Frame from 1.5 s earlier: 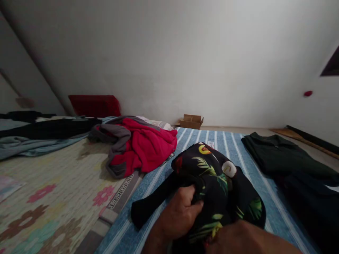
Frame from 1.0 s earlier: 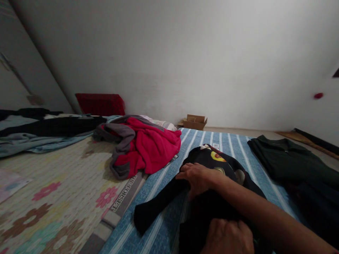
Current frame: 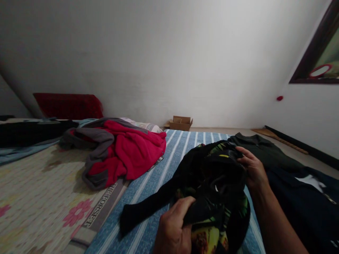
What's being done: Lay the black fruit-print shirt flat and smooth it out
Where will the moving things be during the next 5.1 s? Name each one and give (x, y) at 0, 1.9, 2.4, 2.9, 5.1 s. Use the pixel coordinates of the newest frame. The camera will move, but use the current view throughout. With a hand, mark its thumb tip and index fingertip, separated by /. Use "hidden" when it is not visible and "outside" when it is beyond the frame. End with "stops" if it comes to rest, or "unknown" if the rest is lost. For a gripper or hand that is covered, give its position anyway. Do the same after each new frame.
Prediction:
black fruit-print shirt: (211, 194) (210, 196) (187, 180) (182, 201) (182, 159)
left hand: (189, 219)/(201, 202) (188, 215)/(199, 193) (121, 119)/(124, 115) (135, 154)/(134, 156) (182, 147)/(182, 149)
right hand: (237, 160)/(236, 148) (219, 150)/(215, 149) (306, 146)/(311, 141) unknown

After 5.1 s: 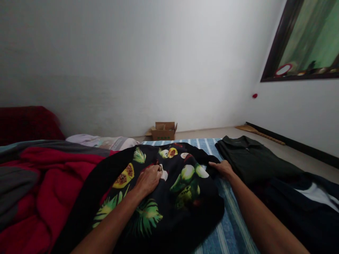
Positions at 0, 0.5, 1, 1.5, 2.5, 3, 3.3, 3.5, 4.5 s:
black fruit-print shirt: (162, 189) (152, 196) (155, 191) (159, 191) (157, 193) (165, 196) (172, 199) (172, 201) (174, 204)
left hand: (160, 171)/(161, 173) (200, 205)/(201, 187) (183, 206)/(191, 203) outside (222, 212)/(216, 220) (249, 193)/(235, 202) (240, 212)/(236, 217) (181, 161)/(180, 166) (147, 144)/(147, 145)
right hand: (213, 164)/(215, 166) (215, 165)/(210, 161) (225, 159)/(219, 154) (231, 174)/(233, 170) unknown

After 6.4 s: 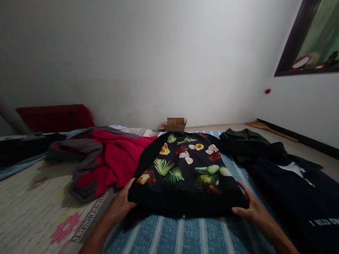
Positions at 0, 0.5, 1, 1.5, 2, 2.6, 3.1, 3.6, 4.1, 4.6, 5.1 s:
black fruit-print shirt: (186, 168) (187, 168) (191, 177) (190, 179) (191, 178) (189, 177) (189, 175) (189, 175) (188, 176) stops
left hand: (134, 200)/(135, 178) (132, 180)/(138, 168) (125, 222)/(131, 193) (123, 229)/(131, 198) (123, 236)/(132, 203) (133, 195)/(131, 194) (116, 130)/(117, 124) (158, 165)/(155, 168) (157, 166)/(154, 169) (155, 179)/(150, 182) (150, 191)/(148, 194)
right hand: (234, 206)/(238, 181) (256, 200)/(248, 177) (267, 220)/(254, 195) (268, 231)/(252, 202) (250, 218)/(241, 199) (170, 223)/(170, 199) (168, 221)/(173, 194) (168, 222)/(172, 196) unknown

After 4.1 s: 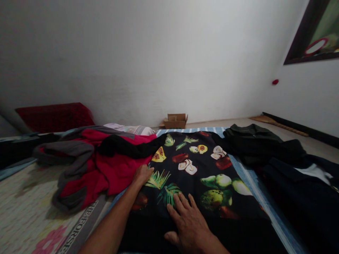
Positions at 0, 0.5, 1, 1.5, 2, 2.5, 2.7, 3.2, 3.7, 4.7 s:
left hand: (154, 168)/(151, 171) (150, 184)/(145, 188) (143, 200)/(143, 203) (134, 218)/(141, 207) (134, 215)/(137, 214) unknown

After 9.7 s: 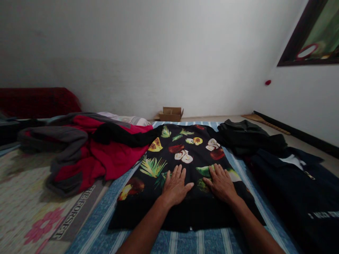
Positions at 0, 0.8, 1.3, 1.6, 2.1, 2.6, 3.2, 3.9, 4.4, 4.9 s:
left hand: (192, 183)/(185, 170) (191, 183)/(185, 170) (190, 184)/(184, 171) (197, 168)/(192, 160) (196, 153)/(189, 147) unknown

